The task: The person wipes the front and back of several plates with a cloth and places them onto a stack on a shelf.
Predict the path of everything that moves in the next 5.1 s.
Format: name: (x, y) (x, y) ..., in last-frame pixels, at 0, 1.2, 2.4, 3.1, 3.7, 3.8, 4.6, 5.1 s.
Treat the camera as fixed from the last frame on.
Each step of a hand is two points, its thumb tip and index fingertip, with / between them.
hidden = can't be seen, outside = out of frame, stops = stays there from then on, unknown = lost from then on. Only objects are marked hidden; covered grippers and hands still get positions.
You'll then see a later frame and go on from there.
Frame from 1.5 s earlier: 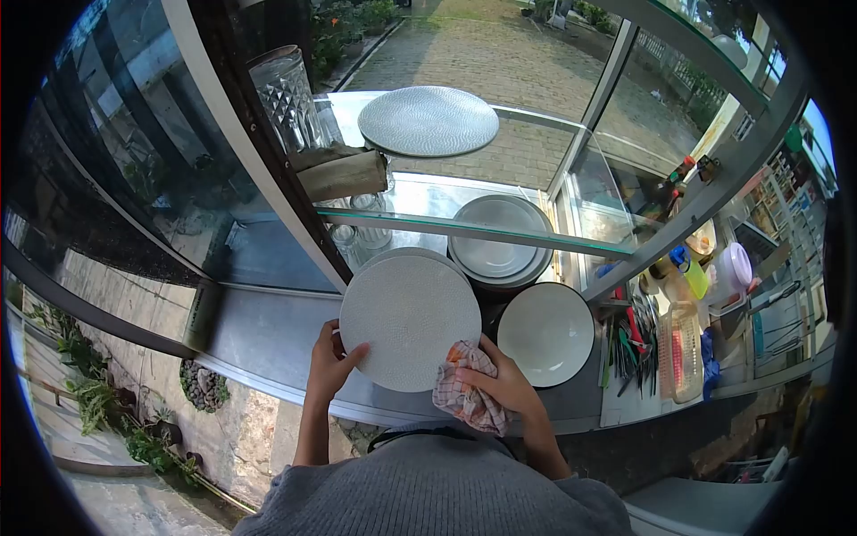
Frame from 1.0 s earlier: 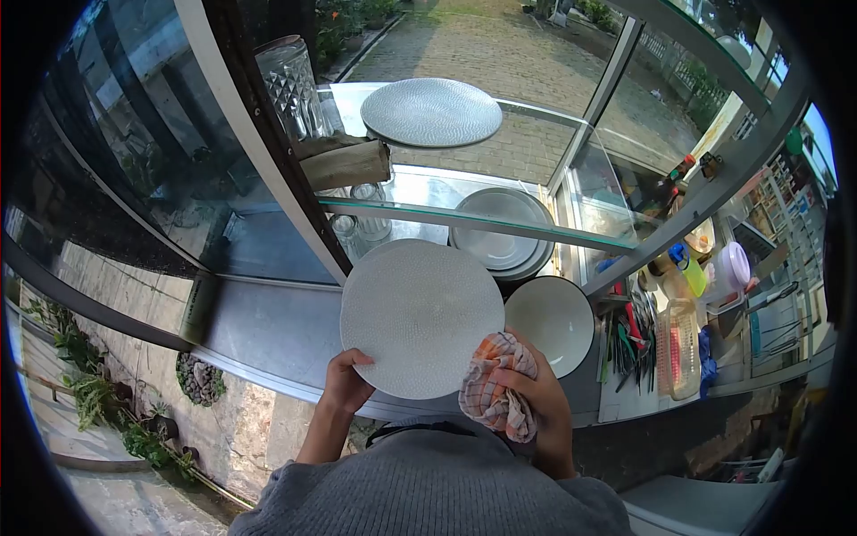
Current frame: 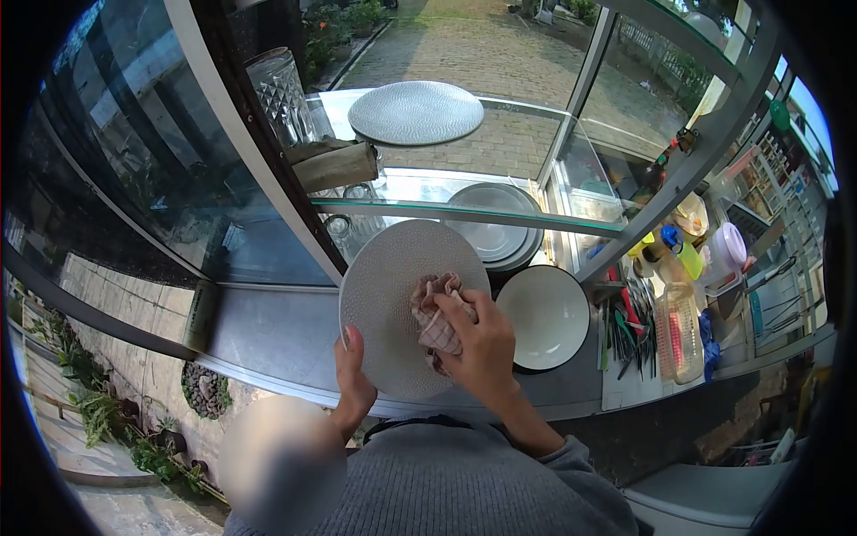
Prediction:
white textured plate: (410, 308) (450, 332) (441, 340) (438, 330) (441, 333) (435, 323) (433, 323) (434, 342)
orange and white checked cloth: (439, 316) (438, 328) (459, 298) (425, 345) (444, 318) (424, 358) (414, 375) (466, 290)
left hand: (337, 326)/(356, 310) (399, 376)/(420, 339) (394, 382)/(412, 346) (385, 373)/(404, 333) (405, 387)/(406, 323) (390, 379)/(399, 318) (379, 373)/(395, 327) (391, 390)/(410, 351)
right hand: (437, 339)/(442, 303) (419, 345)/(437, 319) (437, 301)/(465, 276) (413, 352)/(430, 327) (422, 328)/(442, 300) (409, 364)/(427, 339) (402, 381)/(412, 357) (449, 297)/(471, 272)

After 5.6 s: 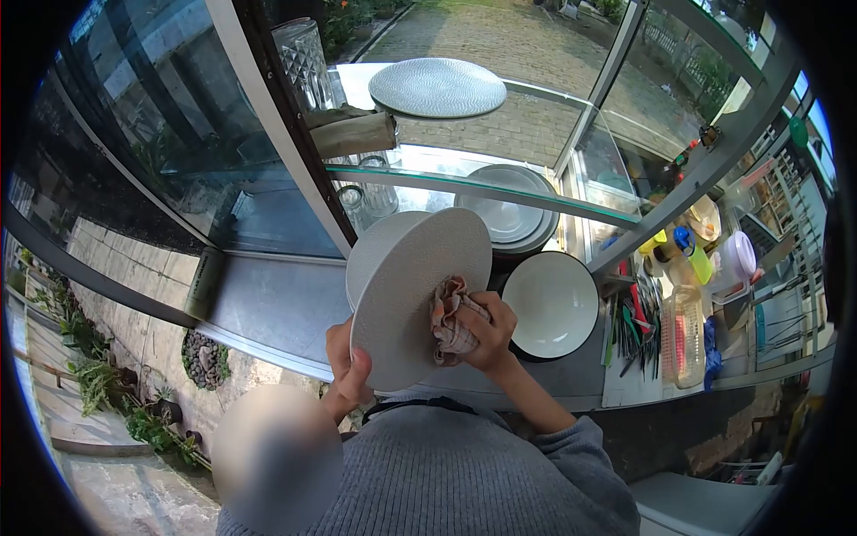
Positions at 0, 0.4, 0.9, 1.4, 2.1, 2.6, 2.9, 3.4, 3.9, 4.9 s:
white textured plate: (420, 300) (418, 301) (425, 303) (416, 293) (405, 285) (409, 284) stops
orange and white checked cloth: (454, 319) (466, 277) (468, 290) (452, 310) (437, 339) (449, 325) (448, 326) (424, 344) (402, 351) (395, 319)
left hand: (360, 352)/(382, 314) (367, 353)/(378, 302) (382, 341)/(394, 305) (355, 324)/(375, 318) (345, 320)/(366, 316) (357, 321)/(371, 312) (359, 321)/(373, 311) (356, 320)/(371, 309) (351, 317)/(371, 307) (356, 330)/(378, 294)
right hand: (443, 330)/(454, 308) (462, 284)/(472, 261) (457, 294)/(474, 274) (444, 319)/(459, 295) (432, 348)/(441, 325) (445, 335)/(453, 307) (443, 335)/(453, 309) (417, 359)/(427, 331) (399, 370)/(403, 339) (380, 344)/(390, 305)

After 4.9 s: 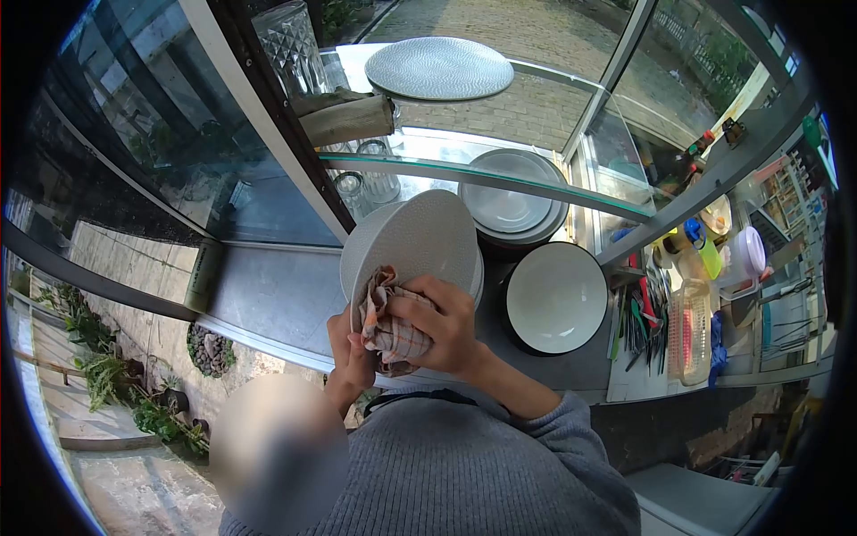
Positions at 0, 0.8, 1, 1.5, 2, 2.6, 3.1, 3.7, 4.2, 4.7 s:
white textured plate: (414, 279) (421, 302) (432, 301) (384, 273) (434, 304) (414, 267) (423, 265) (419, 265) (426, 294) (426, 279)
orange and white checked cloth: (392, 322) (470, 255) (439, 271) (442, 316) (421, 297) (393, 368) (402, 380) (401, 378) (506, 253) (529, 332)
left hand: (350, 334)/(376, 291) (340, 328)/(377, 314) (369, 331)/(398, 316) (281, 324)/(318, 280) (347, 329)/(391, 315) (322, 315)/(363, 321) (329, 296)/(376, 279) (325, 308)/(369, 295) (332, 325)/(370, 303) (308, 290)/(347, 267)
right hand: (377, 348)/(386, 308) (461, 261)/(478, 232) (425, 281)/(443, 245) (440, 335)/(438, 302) (408, 322)/(416, 277) (391, 394)/(387, 370) (409, 388)/(402, 383) (400, 389)/(391, 373) (503, 252)/(517, 226) (509, 305)/(491, 280)

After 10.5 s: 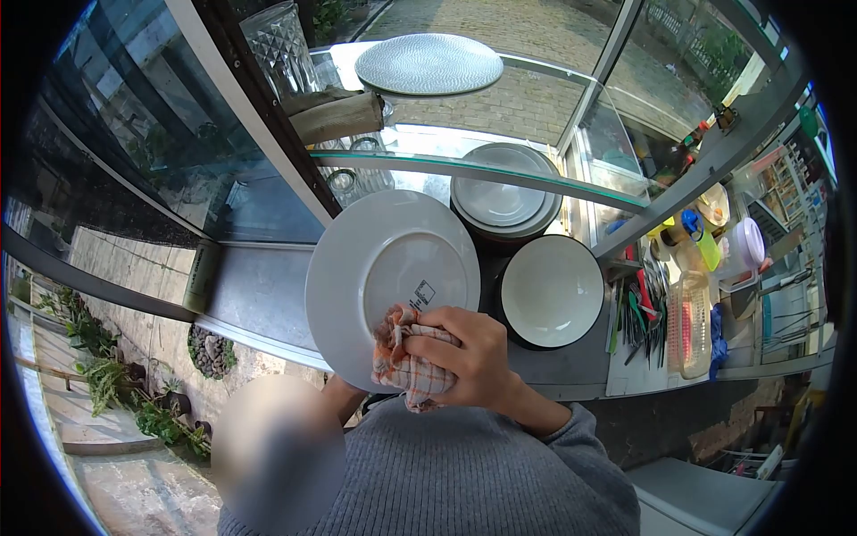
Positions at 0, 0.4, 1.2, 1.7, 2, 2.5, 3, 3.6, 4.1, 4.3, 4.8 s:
white textured plate: hidden (412, 312) (407, 304) (417, 306) (417, 313) (411, 314) (393, 303) (377, 285) (401, 300) (415, 310) (433, 319)
orange and white checked cloth: (414, 356) (449, 284) (461, 290) (419, 310) (412, 317) (428, 286) (464, 282) (429, 358) (379, 382) (379, 346) (385, 336)
right hand: (412, 378)/(411, 345) (441, 295)/(449, 263) (461, 303)/(467, 268) (408, 330)/(416, 289) (409, 335)/(412, 292) (424, 299)/(428, 262) (454, 280)/(464, 252) (431, 373)/(421, 338) (379, 393)/(367, 372) (382, 364)/(367, 338) (381, 354)/(374, 323)

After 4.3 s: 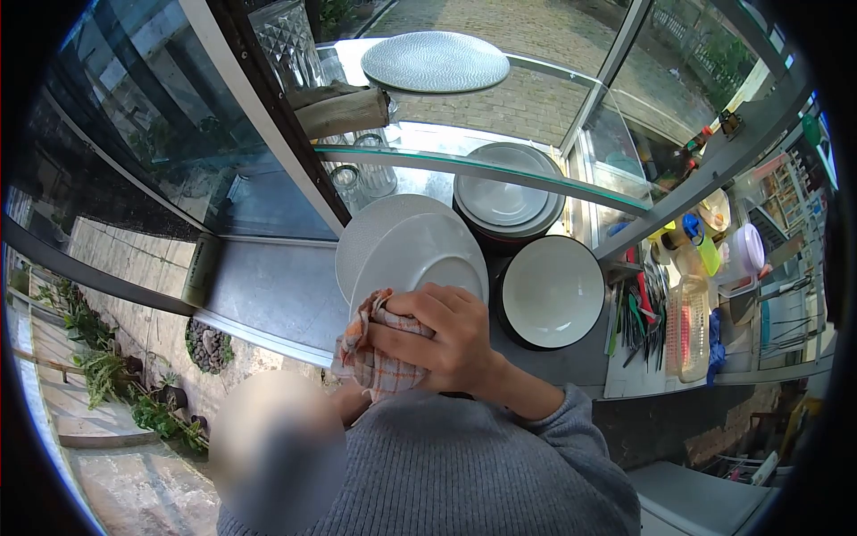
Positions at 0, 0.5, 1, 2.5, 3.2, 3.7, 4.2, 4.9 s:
white textured plate: (416, 308) (434, 318) (426, 317) (398, 295) (413, 308) (437, 263) (375, 313) (391, 331)
orange and white checked cloth: (382, 343) (387, 333) (464, 250) (372, 365) (503, 262) (544, 316) (409, 394) (405, 279)
left hand: (418, 326)/(412, 289) (414, 339)/(407, 302) (415, 329)/(411, 290) (385, 322)/(405, 289) (368, 305)/(399, 277) (316, 265)/(362, 245) (356, 310)/(408, 292) (365, 331)/(409, 310)
right hand: (384, 362)/(369, 335) (383, 352)/(377, 320) (455, 245)/(465, 214) (379, 387)/(375, 360) (489, 257)/(495, 232) (535, 284)/(535, 251) (413, 410)/(404, 388) (391, 290)/(401, 255)

